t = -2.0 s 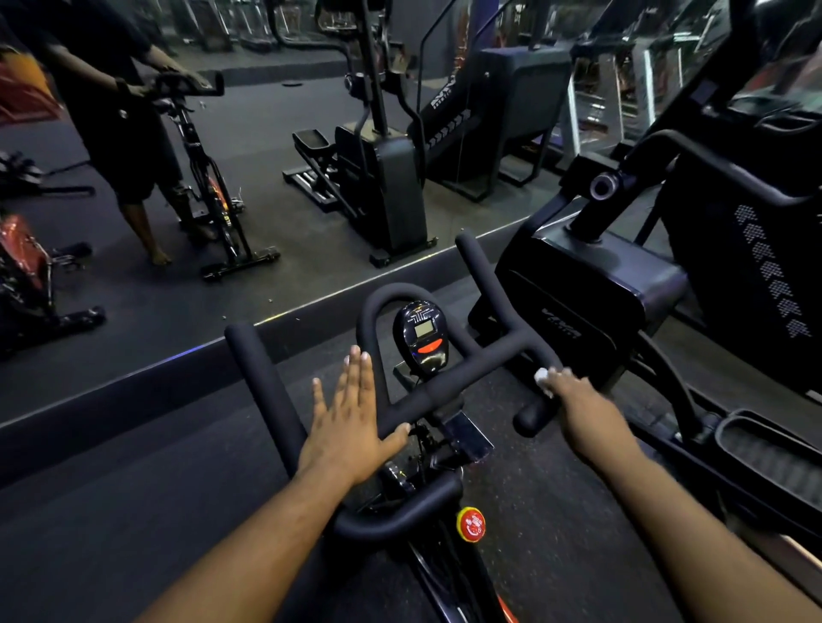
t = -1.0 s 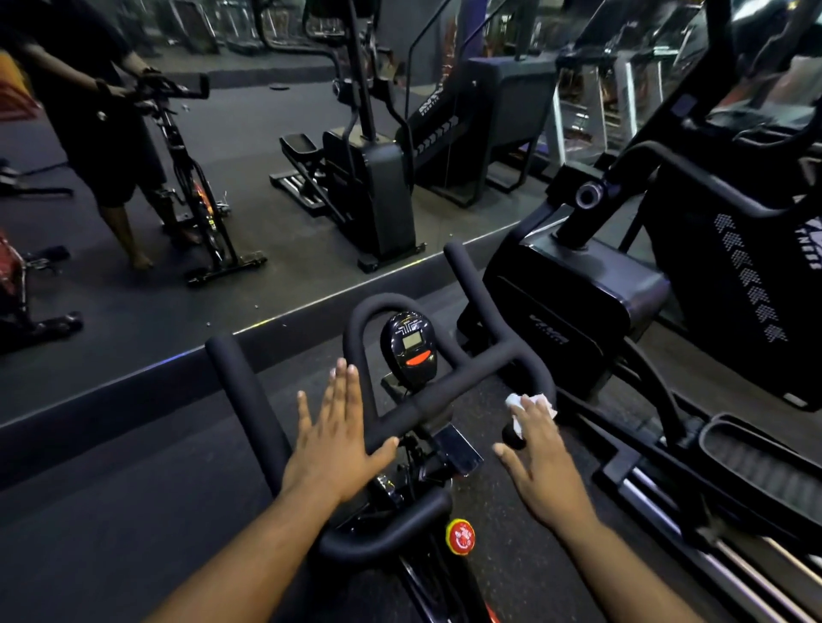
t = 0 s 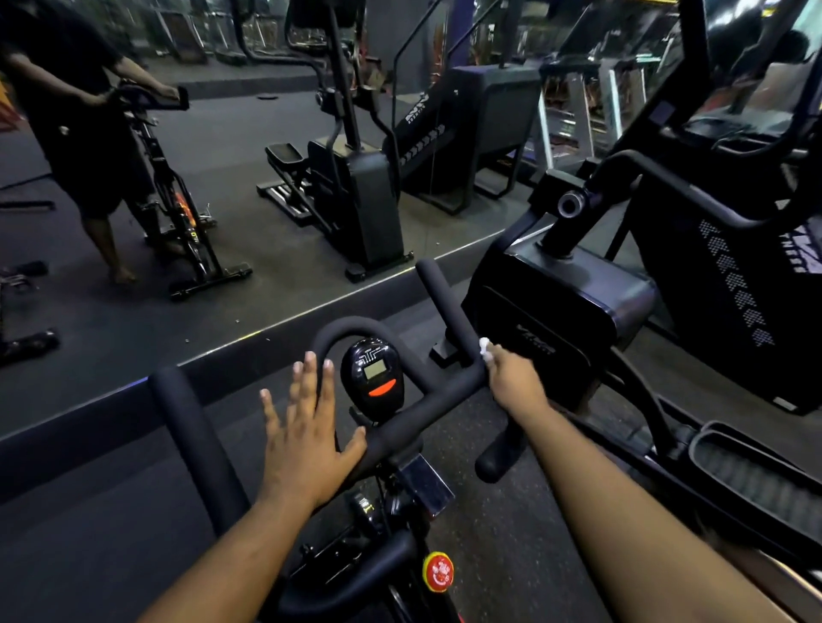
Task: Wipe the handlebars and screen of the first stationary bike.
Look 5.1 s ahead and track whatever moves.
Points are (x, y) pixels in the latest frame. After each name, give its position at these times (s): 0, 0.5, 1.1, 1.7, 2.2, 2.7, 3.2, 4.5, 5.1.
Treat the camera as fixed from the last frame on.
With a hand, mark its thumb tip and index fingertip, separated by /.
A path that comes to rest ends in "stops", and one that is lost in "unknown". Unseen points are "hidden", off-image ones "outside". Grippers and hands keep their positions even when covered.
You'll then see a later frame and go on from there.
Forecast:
white cleaning wipe: (485, 349) (425, 393) (439, 370) (471, 341) (444, 322) (425, 284) (474, 318) (464, 343) (474, 329)
right hand: (489, 352)/(487, 349) (442, 392)/(427, 391) (452, 372)/(440, 367) (491, 366)/(462, 350) (459, 346)/(447, 351) (446, 280)/(418, 259) (495, 328)/(469, 308) (476, 366)/(460, 366) (484, 352)/(468, 324)

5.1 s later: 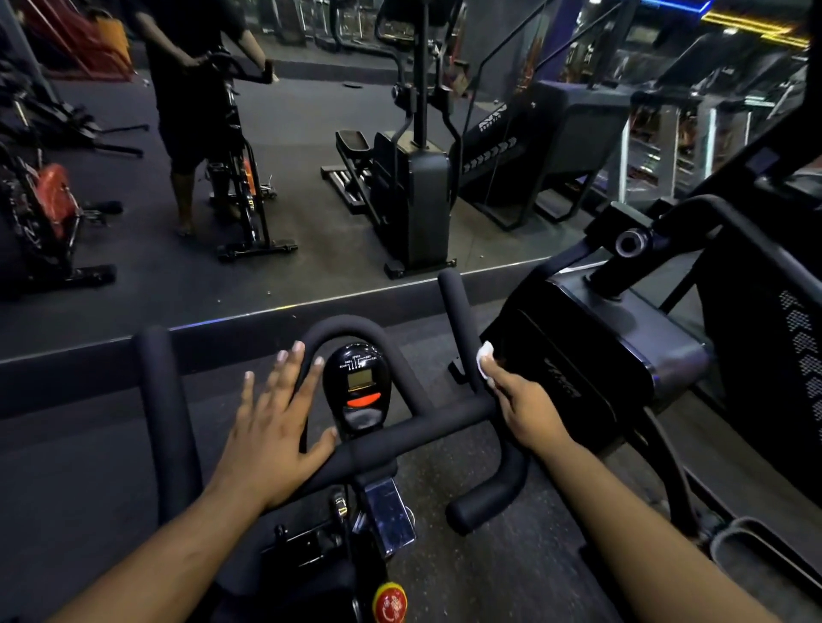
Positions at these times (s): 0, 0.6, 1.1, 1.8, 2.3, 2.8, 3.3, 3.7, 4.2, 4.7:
white cleaning wipe: (484, 357) (491, 385) (496, 397) (484, 375) (404, 392) (387, 334) (386, 336) (420, 386) (348, 314) (291, 430)
left hand: (332, 431)/(313, 359) (332, 433)/(313, 362) (331, 433)/(312, 361) (334, 431)/(311, 360) (334, 431)/(310, 360) (331, 432)/(310, 360) (331, 431)/(310, 359) (334, 431)/(310, 359) (304, 456)/(279, 387) (265, 500)/(243, 417)
right hand: (490, 384)/(479, 350) (472, 403)/(471, 393) (510, 442)/(487, 406) (481, 394)/(475, 373) (426, 394)/(414, 376) (415, 385)/(376, 366) (402, 328)/(387, 301) (434, 423)/(415, 393) (352, 318)/(351, 321) (296, 512)/(290, 489)

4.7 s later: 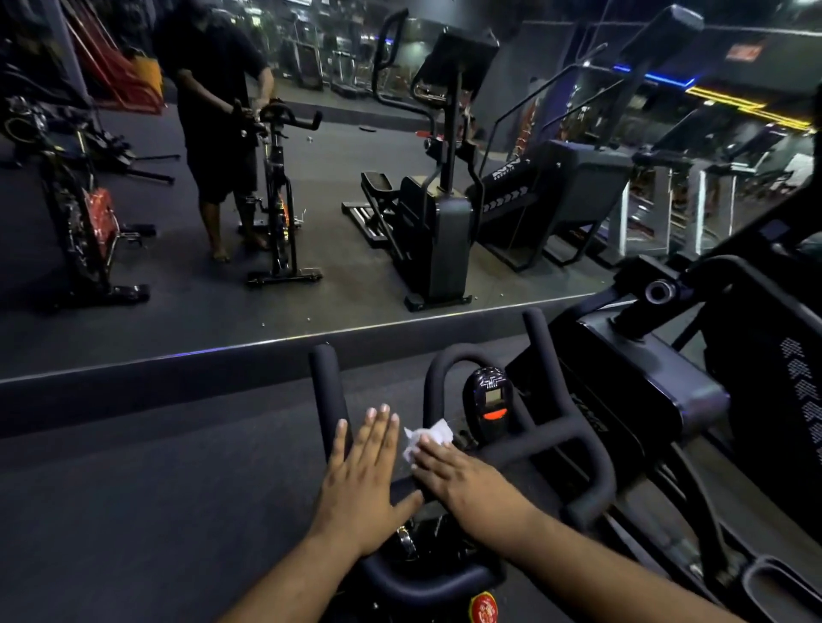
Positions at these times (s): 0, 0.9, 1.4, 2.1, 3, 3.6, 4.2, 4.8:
white cleaning wipe: (428, 438) (442, 449) (447, 349) (428, 369) (443, 362) (514, 393) (491, 397) (506, 414)
right hand: (445, 506)/(426, 489) (471, 513)/(446, 491) (444, 384)/(438, 365) (463, 371)/(443, 351) (439, 393)/(402, 393) (534, 421)/(504, 393) (475, 454)/(469, 396) (454, 473)/(486, 410)

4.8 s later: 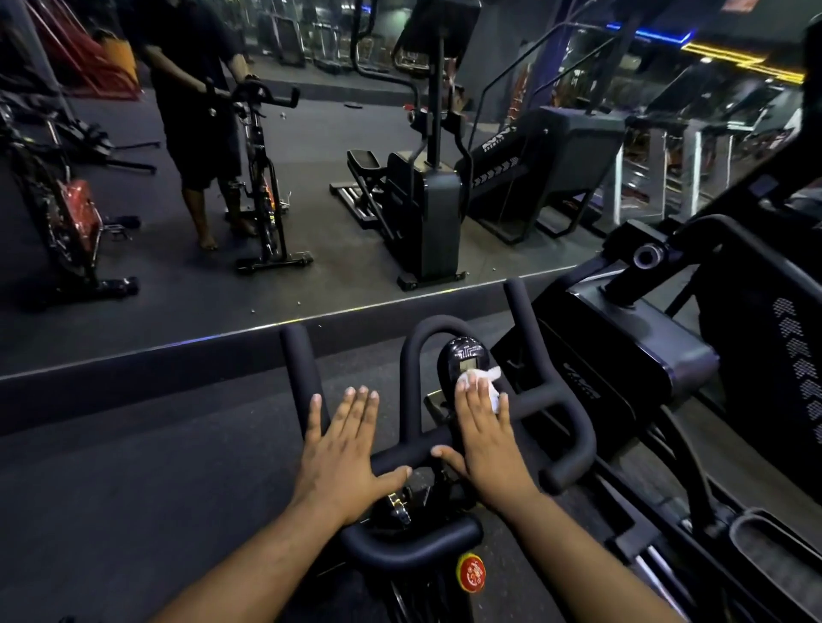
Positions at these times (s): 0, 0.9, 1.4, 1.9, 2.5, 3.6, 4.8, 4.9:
white cleaning wipe: (483, 384) (476, 345) (470, 339) (485, 342) (493, 403) (524, 394) (357, 487) (353, 508)
left hand: (408, 466)/(368, 398) (406, 466)/(367, 402) (407, 466)/(368, 401) (409, 463)/(370, 392) (411, 461)/(371, 388) (409, 463)/(371, 395) (350, 433)/(353, 384) (351, 438)/(355, 390)
right hand: (432, 444)/(463, 381) (433, 388)/(478, 336) (418, 406)/(450, 339) (429, 412)/(472, 348) (499, 457)/(483, 415) (544, 409)/(538, 378) (356, 548)/(331, 511) (363, 566)/(339, 532)

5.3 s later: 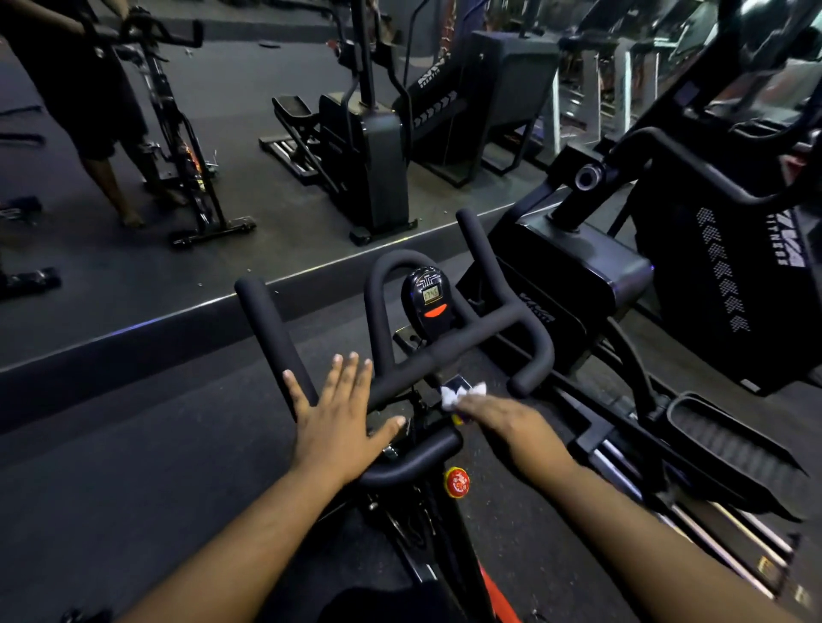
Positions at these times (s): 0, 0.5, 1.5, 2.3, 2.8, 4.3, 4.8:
white cleaning wipe: (461, 396) (474, 432) (546, 291) (501, 294) (417, 360) (436, 257) (506, 236)
left hand: (399, 411)/(363, 358) (400, 405)/(361, 359) (424, 374)/(363, 308) (423, 375)/(365, 307) (422, 379)/(363, 307) (415, 390)/(385, 315) (417, 389)/(385, 316)
right hand: (479, 422)/(453, 398) (503, 440)/(478, 422) (560, 301)/(550, 287) (518, 309)/(509, 292) (440, 401)/(406, 378) (456, 308)/(437, 281) (521, 258)/(502, 241)

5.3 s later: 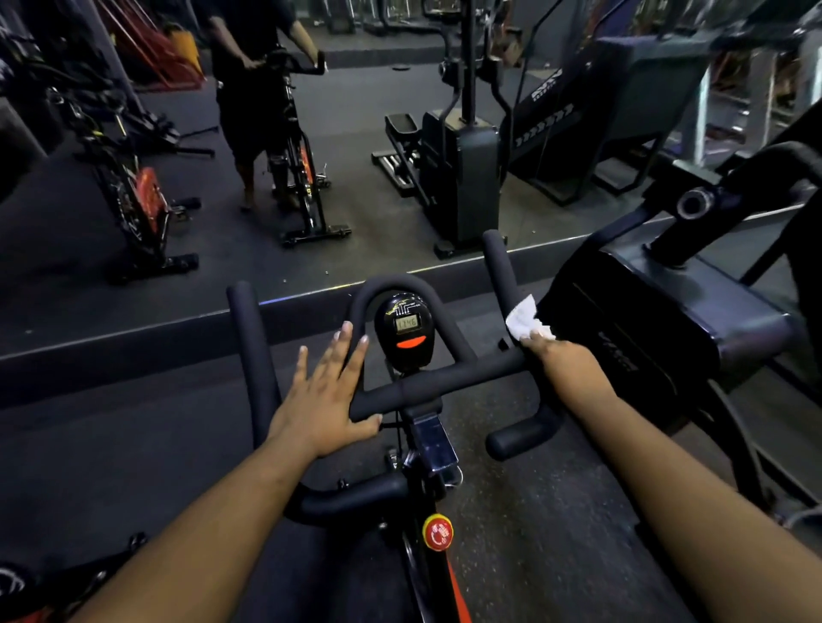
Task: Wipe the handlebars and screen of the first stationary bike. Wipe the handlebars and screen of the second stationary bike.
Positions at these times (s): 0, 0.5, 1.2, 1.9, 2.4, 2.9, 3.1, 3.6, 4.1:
white cleaning wipe: (527, 321) (525, 422) outside outside hidden hidden hidden hidden hidden
left hand: (380, 420)/(359, 335) (358, 462)/(331, 394) outside outside unknown
right hand: (541, 359)/(526, 336) (509, 459)/(503, 442) outside outside unknown

